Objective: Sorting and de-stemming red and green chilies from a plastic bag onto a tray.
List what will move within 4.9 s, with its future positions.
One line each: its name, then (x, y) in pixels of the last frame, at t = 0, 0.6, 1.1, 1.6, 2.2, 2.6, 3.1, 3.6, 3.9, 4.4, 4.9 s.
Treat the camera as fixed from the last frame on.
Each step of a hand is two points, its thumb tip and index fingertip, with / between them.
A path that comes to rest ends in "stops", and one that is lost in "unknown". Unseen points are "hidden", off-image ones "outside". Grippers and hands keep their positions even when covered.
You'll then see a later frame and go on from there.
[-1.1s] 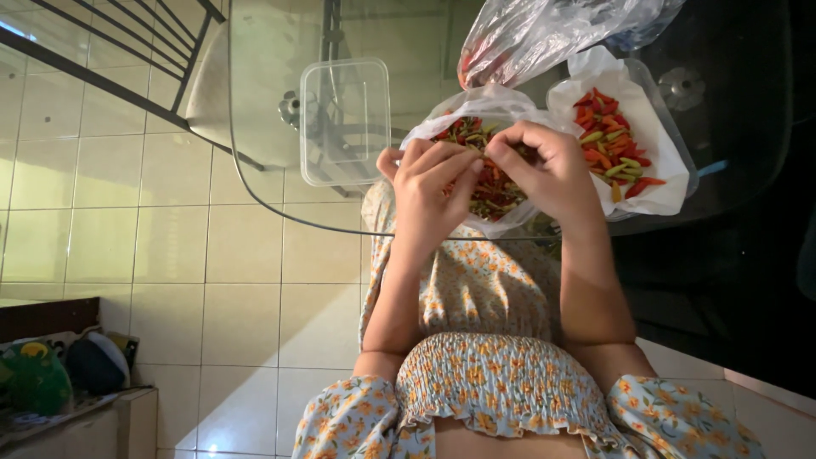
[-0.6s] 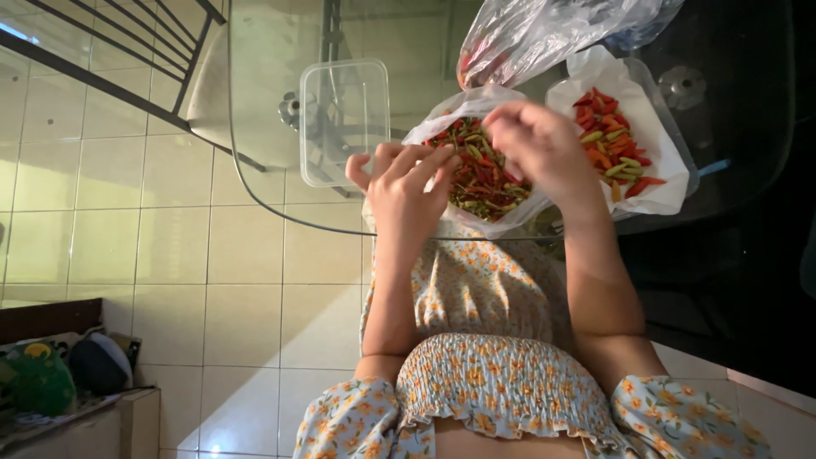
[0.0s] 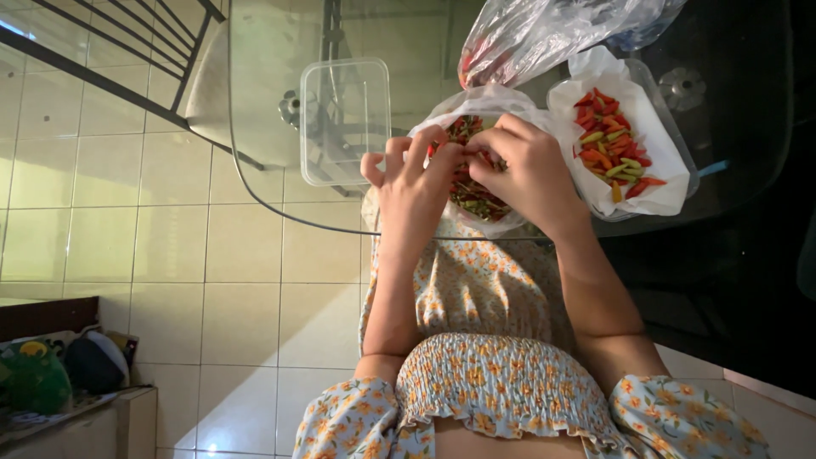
yellow-green chili: hidden hidden (454, 160) (475, 144) (526, 120) hidden hidden hidden hidden hidden hidden
small red chili: (464, 154) (491, 132) hidden hidden hidden hidden hidden hidden hidden hidden hidden
green chili: hidden hidden hidden hidden hidden hidden hidden hidden hidden (470, 159) (509, 136)
left hand: (449, 170)/(456, 150) (459, 161)/(455, 155) (425, 161)/(428, 152) (469, 160)/(469, 150) (475, 162)/(469, 155) (469, 166)/(464, 165) (477, 145)/(475, 140) (466, 152)/(457, 147) (433, 146)/(435, 126) (444, 152)/(443, 136) (484, 170)/(471, 159)
right hand: (473, 162)/(474, 146) (506, 114)/(494, 122) (458, 172)/(459, 155) (482, 154)/(479, 144) (537, 108)/(516, 114) (538, 128)/(526, 139) (484, 146)/(493, 135) (521, 119)/(513, 122) (469, 151)/(482, 145) (463, 173)/(478, 159) (485, 146)/(487, 141)

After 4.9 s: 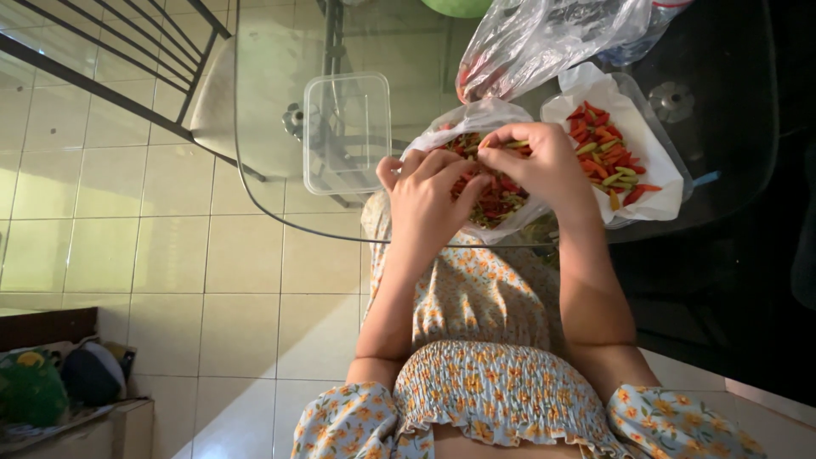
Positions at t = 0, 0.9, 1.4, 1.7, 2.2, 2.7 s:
light green chili: hidden hidden (474, 158) (485, 161) (556, 132) hidden
left hand: (483, 178)/(470, 167) (460, 176)/(450, 167) (446, 177)/(466, 148) (466, 171)/(470, 163) (454, 167)/(457, 152) (442, 185)/(446, 171)
right hand: (484, 155)/(486, 150) (479, 156)/(480, 153) (474, 173)/(487, 163) (493, 169)/(499, 159) (569, 133)/(573, 133) (555, 99)/(554, 94)

